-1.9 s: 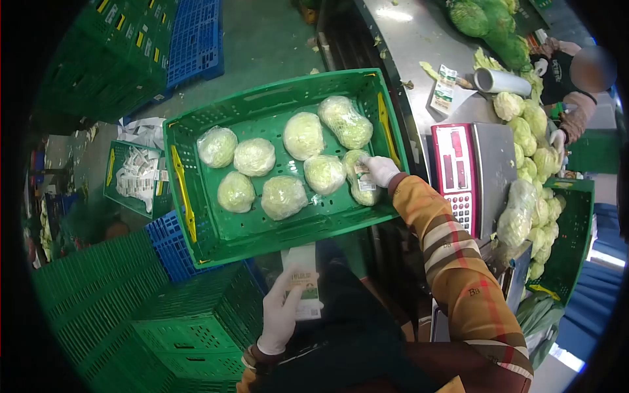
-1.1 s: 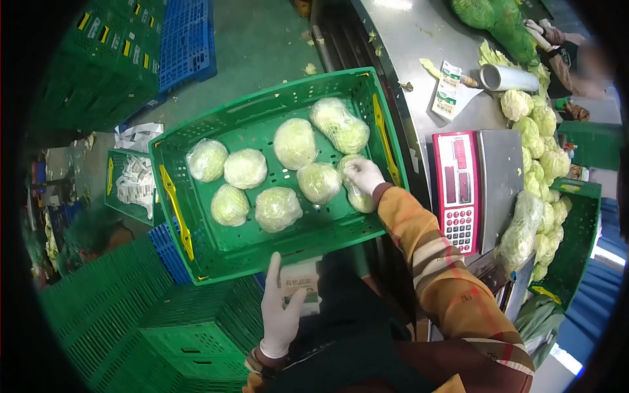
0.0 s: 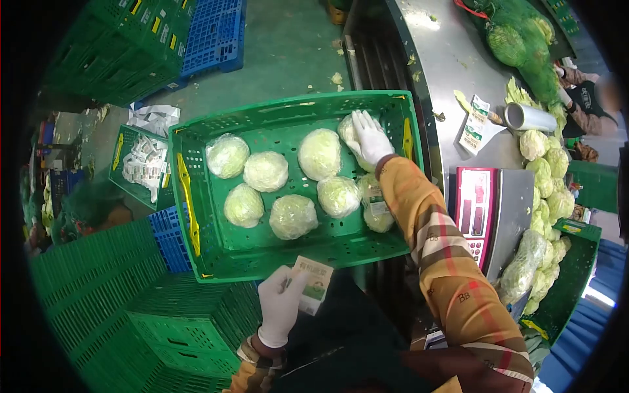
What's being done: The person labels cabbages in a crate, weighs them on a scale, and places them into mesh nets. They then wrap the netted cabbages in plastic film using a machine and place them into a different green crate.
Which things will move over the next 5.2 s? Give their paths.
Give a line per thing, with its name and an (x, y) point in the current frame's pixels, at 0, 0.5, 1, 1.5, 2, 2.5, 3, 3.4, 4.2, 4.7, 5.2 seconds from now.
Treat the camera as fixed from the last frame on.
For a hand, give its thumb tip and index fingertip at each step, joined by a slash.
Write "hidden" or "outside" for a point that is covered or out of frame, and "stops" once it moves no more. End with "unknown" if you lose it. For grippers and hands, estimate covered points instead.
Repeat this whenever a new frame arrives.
long strip of product labels: (311, 284) (303, 275) (297, 275) (303, 291) (314, 298) (289, 297) (311, 299) (325, 308) (270, 352) (256, 383) (254, 391)
short strip of product labels: (476, 126) (476, 126) (476, 126) (476, 126) (476, 126) (476, 126) (476, 126) (478, 107) (267, 278) (256, 332) (249, 346)
green and white product label: hidden hidden hidden hidden hidden hidden hidden hidden hidden (248, 334) (243, 355)
left hand: (305, 273)/(304, 282) (290, 264)/(293, 257) (298, 283)/(289, 252) (302, 293)/(302, 269) (313, 282)/(314, 286) (286, 302)/(263, 260) (296, 306)/(295, 292) (305, 299)/(302, 277) (260, 318)/(266, 305) (229, 361)/(203, 310) (226, 357)/(219, 331)
right hand: (349, 141)/(354, 112) (333, 236)/(325, 211) (379, 153)/(375, 138) (385, 151)/(377, 138) (325, 274)/(312, 262) (324, 151)/(329, 132) (384, 118)/(390, 98) (482, 123)/(490, 115) (314, 303)/(299, 274) (257, 327)/(248, 304) (250, 350)/(243, 337)

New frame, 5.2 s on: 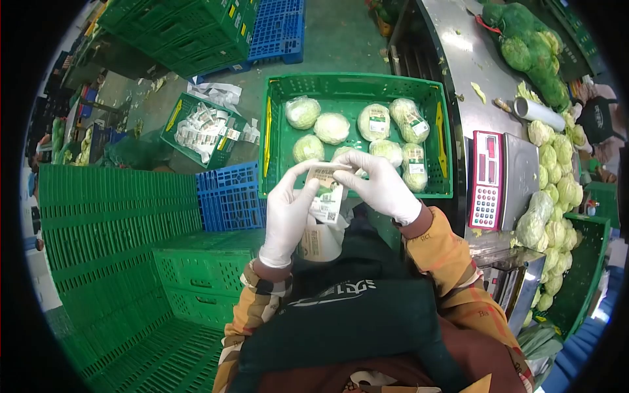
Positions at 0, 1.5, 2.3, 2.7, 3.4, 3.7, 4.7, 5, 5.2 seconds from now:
long strip of product labels: (319, 241) (332, 240) (323, 227) (307, 250) (295, 196) (292, 197) (292, 211) (273, 214) (272, 216)
green and white product label: (325, 192) (386, 156) stops
green and white product label: hidden (325, 185) (347, 142) (350, 163) stops
green and white product label: hidden hidden hidden hidden hidden hidden (295, 192) (304, 150) (306, 148)
left hand: (317, 180)/(316, 162) (324, 206)/(332, 209) (322, 225)/(318, 232) (309, 285)/(309, 263) (282, 200)/(279, 188) (288, 187)/(278, 172) (292, 205)/(295, 208) (276, 218)/(274, 202) (268, 223)/(258, 200)
right hand: (338, 178)/(333, 170) (387, 159)/(376, 138) (359, 127)/(357, 126) (350, 162)/(352, 146) (316, 173)/(313, 157) (297, 198)/(292, 177) (302, 177)/(301, 177) (303, 147)/(307, 138) (308, 148)/(310, 134)

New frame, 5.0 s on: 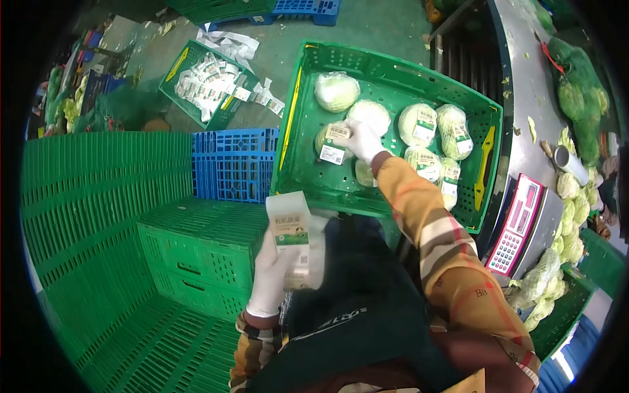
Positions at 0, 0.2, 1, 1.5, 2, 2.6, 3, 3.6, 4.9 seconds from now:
long strip of product labels: (294, 241) (294, 247) (309, 224) (305, 235) (320, 238) (302, 222) (294, 239) (299, 253) (452, 276)
green and white product label: hidden hidden (333, 176) (375, 119) (368, 121) hidden hidden hidden (411, 154)
green and white product label: hidden hidden hidden hidden hidden (326, 130) (336, 86) (335, 91) (420, 155)
left hand: (298, 249)/(294, 223) (288, 258)/(274, 219) (308, 222)/(305, 231) (303, 242)/(304, 203) (315, 234)/(308, 200) (289, 219)/(287, 233) (283, 238)/(287, 249) (289, 257)/(287, 225) (474, 289)/(464, 290)
right hand: (334, 141)/(341, 129) (338, 141)/(344, 124) (347, 162)/(344, 159) (379, 116)/(385, 98) (370, 127)/(367, 102) (339, 119)/(333, 123) (342, 85)/(338, 67) (346, 92)/(325, 76) (512, 351)/(519, 343)

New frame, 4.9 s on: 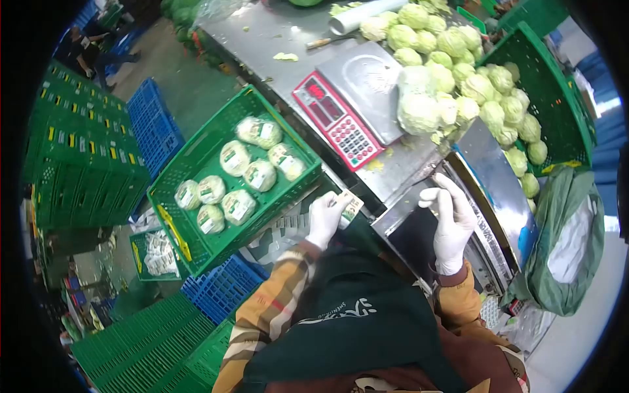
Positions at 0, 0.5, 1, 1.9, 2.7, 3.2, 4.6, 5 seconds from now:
long strip of product labels: (347, 208) (372, 196) hidden hidden hidden (322, 232) stops
sheet of small green stickers: hidden hidden (522, 291) (488, 334) (215, 278) (202, 268) (153, 308) (176, 333)
left hand: (348, 198)/(340, 210) (381, 189)/(366, 195) (369, 192)/(360, 193) (336, 193)/(331, 193) (206, 282)/(218, 254) (196, 297)/(200, 275) (126, 304)/(122, 289) (167, 308)/(163, 296)
right hand: (441, 193)/(437, 176) (468, 192)/(463, 179) (464, 200)/(462, 187) (472, 324)/(479, 326) (299, 320)/(325, 298) (257, 217)/(251, 210) (190, 270)/(182, 252) (190, 296)/(163, 270)

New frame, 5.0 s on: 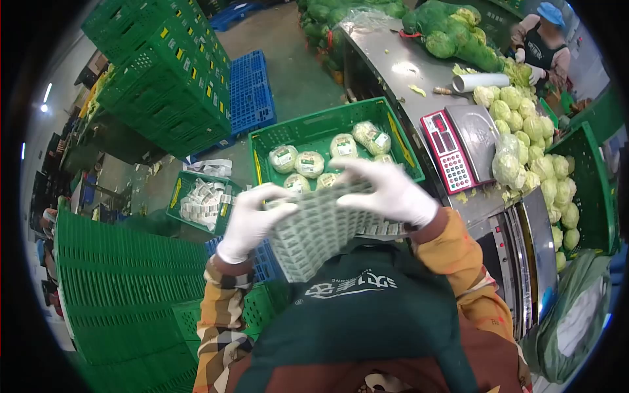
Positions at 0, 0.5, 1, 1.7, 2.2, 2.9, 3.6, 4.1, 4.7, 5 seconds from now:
sheet of small green stickers: (316, 226) (305, 207) (300, 219) (319, 224) (322, 231) (329, 235) (331, 218) (326, 202) (278, 196) (245, 195)
left hand: (294, 209)/(294, 198) (250, 220)/(251, 217) (246, 205)/(239, 184) (257, 224)/(259, 216) (271, 248)/(272, 232) (286, 259)/(286, 242) (279, 229)/(279, 227) (285, 208)/(282, 196) (228, 178)/(225, 174) (212, 170)/(212, 166)
right hand: (347, 201)/(334, 167) (353, 196)/(339, 190) (315, 200)/(309, 195) (353, 204)/(341, 195) (360, 218)/(354, 211) (381, 223)/(379, 219) (381, 205)/(379, 202) (384, 182)/(384, 178) (339, 186)/(340, 180) (297, 161)/(302, 139)

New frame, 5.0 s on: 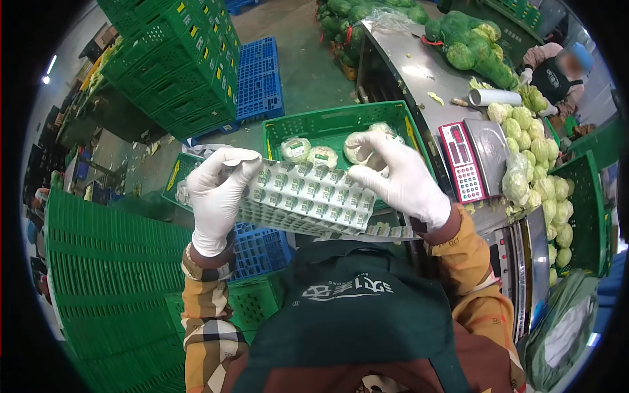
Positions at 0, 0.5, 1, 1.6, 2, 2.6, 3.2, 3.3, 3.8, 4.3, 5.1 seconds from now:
sheet of small green stickers: (307, 196) (277, 202) (299, 194) (318, 207) (314, 204) (314, 199) (312, 198) (312, 199) (306, 199) (298, 205) (294, 202)
left hand: (255, 161)/(253, 156) (234, 163)/(234, 157) (253, 159)/(254, 159) (280, 197)/(282, 198) (278, 197)/(280, 198) (280, 193)/(282, 195) (277, 194)/(279, 196) (276, 195)/(278, 196) (269, 198)/(273, 198) (262, 206)/(266, 206) (262, 211)/(264, 209)
right hand: (358, 163)/(360, 140) (304, 184)/(309, 166) (372, 115)/(372, 115) (394, 155)/(397, 157) (397, 157)/(401, 154) (381, 129)/(387, 126) (358, 133)/(358, 126) (357, 132)/(358, 126) (336, 148)/(335, 144) (322, 145)/(323, 141) (286, 138)/(278, 134)

